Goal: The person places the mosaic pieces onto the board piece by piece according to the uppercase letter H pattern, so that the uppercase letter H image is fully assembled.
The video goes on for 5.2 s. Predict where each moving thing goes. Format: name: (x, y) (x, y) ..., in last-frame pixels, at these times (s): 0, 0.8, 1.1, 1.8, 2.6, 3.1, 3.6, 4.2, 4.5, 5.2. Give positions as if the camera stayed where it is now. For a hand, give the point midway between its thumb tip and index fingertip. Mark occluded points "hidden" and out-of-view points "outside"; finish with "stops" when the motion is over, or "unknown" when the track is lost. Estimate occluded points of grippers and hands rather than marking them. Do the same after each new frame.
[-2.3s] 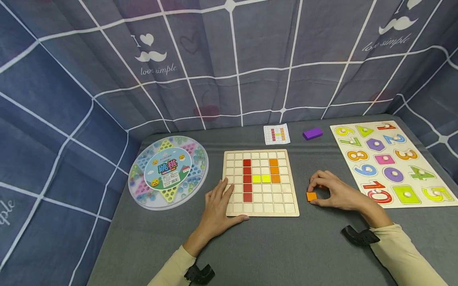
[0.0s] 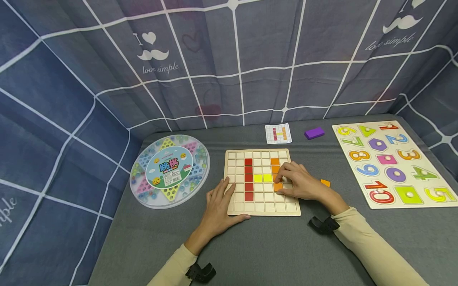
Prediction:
small orange square tile: (325, 184) (325, 184) (325, 184) (325, 185) (321, 187) (319, 188) (318, 187) (313, 186) (304, 187) (280, 196)
right hand: (277, 191) (277, 191) (281, 192) (317, 189) (319, 188) (318, 190) (316, 188) (310, 188) (300, 190) (275, 200)

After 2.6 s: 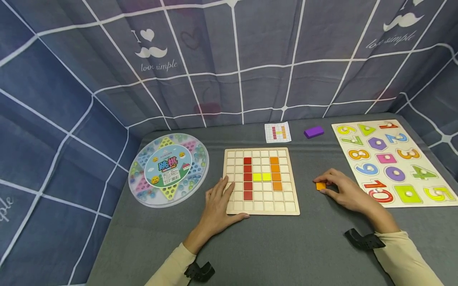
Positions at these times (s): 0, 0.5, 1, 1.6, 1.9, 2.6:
small orange square tile: (321, 186) (318, 187) (317, 186) (312, 185) (303, 186) (279, 195)
right hand: (318, 187) (317, 189) (316, 187) (309, 187) (300, 189) (275, 199)

